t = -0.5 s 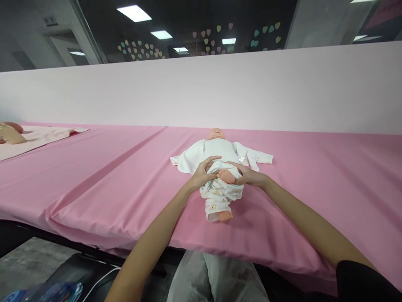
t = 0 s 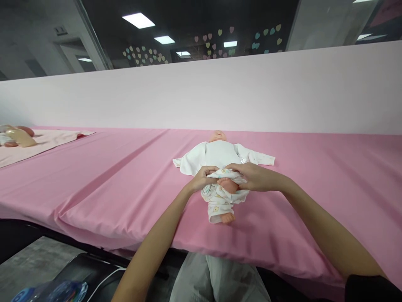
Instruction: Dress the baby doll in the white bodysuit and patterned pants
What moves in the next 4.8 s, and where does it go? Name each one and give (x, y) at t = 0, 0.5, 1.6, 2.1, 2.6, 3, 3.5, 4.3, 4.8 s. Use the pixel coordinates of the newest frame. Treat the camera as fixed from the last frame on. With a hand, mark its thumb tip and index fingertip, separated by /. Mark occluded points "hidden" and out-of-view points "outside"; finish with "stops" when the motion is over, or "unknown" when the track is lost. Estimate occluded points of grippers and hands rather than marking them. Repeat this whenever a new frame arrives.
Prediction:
patterned baby pants: (222, 193) (224, 190) (232, 194) (232, 194) (231, 189) (228, 186) (228, 190) (221, 193) (221, 194)
left hand: (221, 182)/(224, 176) (215, 171)/(218, 171) (222, 174)/(222, 174) (219, 178)/(217, 180) (213, 167)/(211, 168) (210, 158)/(206, 161) (206, 158)/(207, 162) (204, 157)/(204, 153) (204, 156)/(202, 160)
right hand: (240, 186)/(228, 178) (247, 190)/(241, 185) (235, 176)/(233, 180) (235, 173)/(238, 173) (236, 162)/(242, 164) (237, 159)/(240, 164) (237, 157)/(236, 163) (239, 157)/(243, 165) (238, 161)/(244, 165)

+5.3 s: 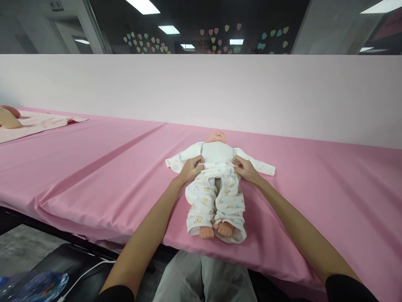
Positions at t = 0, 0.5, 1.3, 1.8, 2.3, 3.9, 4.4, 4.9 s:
patterned baby pants: (216, 197) (216, 192) (220, 193) (226, 191) (219, 191) (225, 191) stops
left hand: (203, 166)/(202, 167) (202, 156)/(200, 159) (205, 163)/(204, 168) (206, 159)/(205, 159) (206, 158)/(196, 164) (187, 153)/(184, 155) (228, 160)/(230, 157) (228, 168)/(230, 167)
right hand: (235, 169)/(234, 166) (232, 158)/(235, 162) unknown

